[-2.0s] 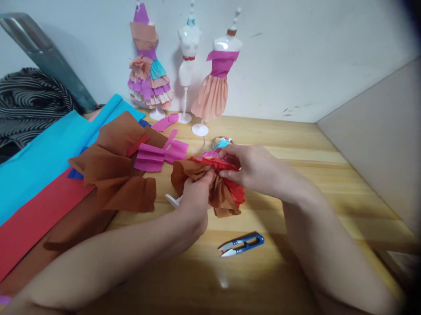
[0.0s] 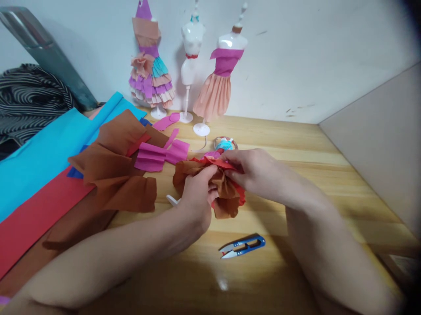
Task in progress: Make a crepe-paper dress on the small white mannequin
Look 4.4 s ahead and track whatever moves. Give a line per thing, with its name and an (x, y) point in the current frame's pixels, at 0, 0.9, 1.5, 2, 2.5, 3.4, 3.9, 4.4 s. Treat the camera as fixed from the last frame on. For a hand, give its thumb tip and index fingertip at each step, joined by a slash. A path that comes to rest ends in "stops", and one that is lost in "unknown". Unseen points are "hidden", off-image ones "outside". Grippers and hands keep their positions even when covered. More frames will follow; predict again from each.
small white mannequin with layered crepe-paper dress: (215, 176) (215, 175) (215, 177) (216, 181) (217, 182) stops
left hand: (218, 166)/(220, 162) (210, 166)/(211, 163) (222, 172)/(217, 163) (225, 179)/(222, 173) (225, 181)/(220, 176) (225, 181)/(220, 174) (224, 182)/(220, 176) (217, 181)/(217, 172)
right hand: (228, 170)/(212, 166) (228, 171)/(220, 173) (226, 167)/(219, 173) (227, 174)/(228, 178) (226, 172)/(225, 177) (221, 171)/(212, 176) (225, 164)/(223, 167) (219, 173)/(218, 169)

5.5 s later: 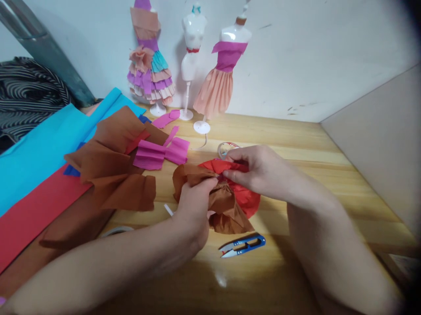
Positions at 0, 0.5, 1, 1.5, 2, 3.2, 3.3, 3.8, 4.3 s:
small white mannequin with layered crepe-paper dress: (218, 185) (217, 185) (216, 185) (219, 187) (224, 190) (225, 192) (225, 191) (224, 189) (207, 183)
left hand: (220, 178)/(218, 172) (216, 177)/(213, 169) (218, 176)/(217, 168) (230, 174)/(229, 174) (224, 185)/(223, 179) (226, 190)/(229, 186) stops
right hand: (227, 172)/(226, 178) (225, 173)/(226, 180) (226, 174)/(223, 181) (232, 182)/(228, 187) (235, 179)/(237, 188) (233, 177)/(237, 185) (233, 177)/(236, 185) (231, 177)/(233, 185) (222, 179)/(232, 185)

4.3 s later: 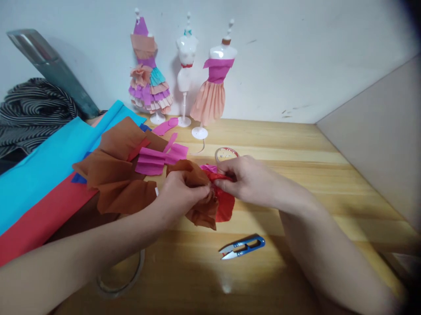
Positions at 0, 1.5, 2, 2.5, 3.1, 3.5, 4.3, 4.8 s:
small white mannequin with layered crepe-paper dress: (205, 186) (211, 190) stops
right hand: (219, 182)/(228, 188) (230, 191)/(235, 199) (231, 189)/(237, 199) (231, 192)/(235, 201) (226, 193)/(230, 200) (229, 186)/(232, 192) (230, 189)/(231, 196) (233, 188)/(234, 194)

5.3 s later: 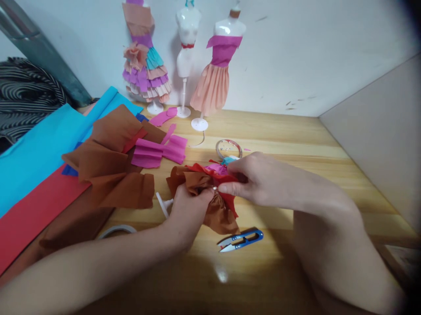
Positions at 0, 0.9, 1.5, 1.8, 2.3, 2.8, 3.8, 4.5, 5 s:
left hand: (214, 187)/(216, 182) (217, 187)/(218, 184) (224, 187)/(221, 179) (227, 187)/(224, 179) (223, 188)/(226, 179) (216, 183)/(217, 179) (225, 189)/(223, 181) (221, 192)/(220, 189) (225, 191)/(220, 182)
right hand: (220, 185)/(238, 192) (240, 193)/(247, 197) (239, 194)/(246, 198) (236, 194)/(246, 199) (235, 194)/(246, 196) (224, 179)/(231, 185) (228, 186)/(236, 188) (238, 180)/(242, 189) (232, 185)/(232, 194)

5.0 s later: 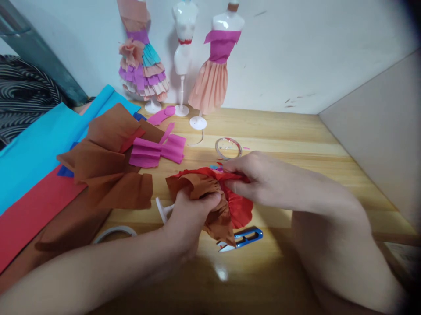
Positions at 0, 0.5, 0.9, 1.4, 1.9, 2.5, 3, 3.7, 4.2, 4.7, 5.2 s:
left hand: (224, 191)/(219, 182) (227, 188)/(222, 177) (223, 191)/(219, 182) (226, 187)/(219, 175) (221, 182)/(221, 176) (216, 193)/(215, 188) (220, 186)/(214, 179) (218, 184)/(216, 177) (219, 180)/(215, 171) (218, 180)/(222, 181) (220, 179)/(218, 179)
right hand: (231, 184)/(231, 193) (228, 184)/(228, 193) (229, 180)/(231, 193) (223, 182)/(229, 191) (220, 182)/(227, 190) (226, 180)/(231, 186) (226, 183)/(228, 190) (224, 180)/(228, 188) (222, 181)/(220, 189) (218, 177)/(222, 186) (219, 178)/(224, 187)

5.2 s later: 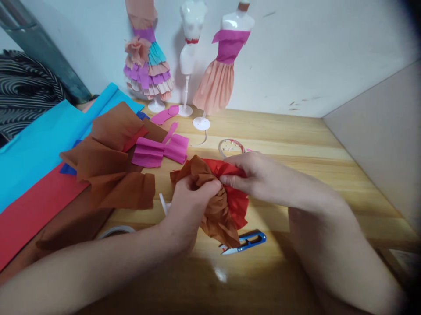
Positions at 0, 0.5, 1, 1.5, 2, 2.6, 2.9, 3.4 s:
small white mannequin with layered crepe-paper dress: (214, 188) (215, 190) (224, 198) (221, 196) (222, 198) (222, 198) (221, 197) (220, 196)
left hand: (226, 181)/(223, 181) (229, 177)/(228, 176) (239, 206)/(235, 193) (225, 192)/(226, 183) (229, 200)/(231, 189) (229, 194)/(229, 185) (220, 188)/(220, 181) (224, 188)/(223, 182)
right hand: (224, 179)/(229, 189) (229, 185)/(227, 193) (244, 191)/(243, 199) (239, 195)/(244, 204) (234, 188)/(235, 196) (236, 186)/(237, 195) (235, 189)/(242, 199) (236, 192)/(240, 199)

